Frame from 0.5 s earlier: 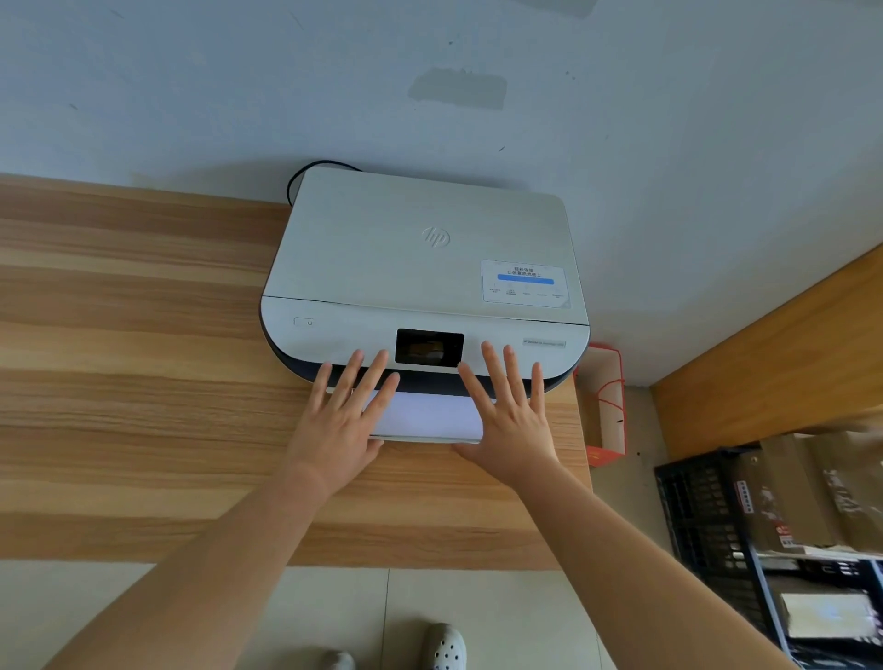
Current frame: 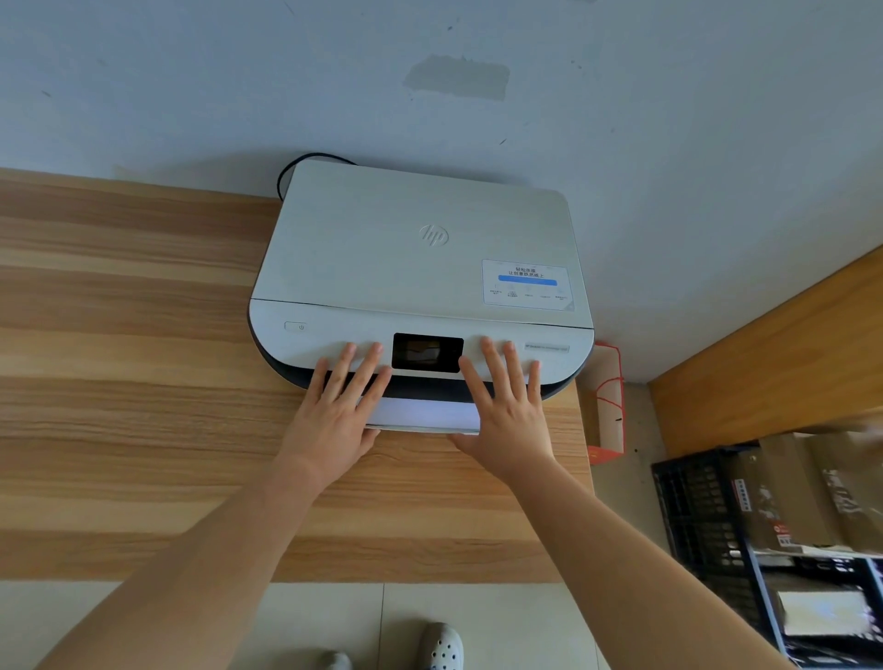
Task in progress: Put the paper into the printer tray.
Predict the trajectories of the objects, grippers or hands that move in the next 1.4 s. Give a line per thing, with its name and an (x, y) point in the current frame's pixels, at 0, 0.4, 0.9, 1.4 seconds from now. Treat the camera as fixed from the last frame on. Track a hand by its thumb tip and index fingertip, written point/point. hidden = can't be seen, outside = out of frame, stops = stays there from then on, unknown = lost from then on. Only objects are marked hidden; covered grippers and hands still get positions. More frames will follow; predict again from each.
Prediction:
left hand: (369, 434)/(379, 370) (365, 423)/(378, 368) (343, 414)/(382, 361) (348, 401)/(385, 358)
right hand: (453, 439)/(467, 358) (455, 428)/(470, 358) (460, 417)/(468, 355) (462, 411)/(467, 357)

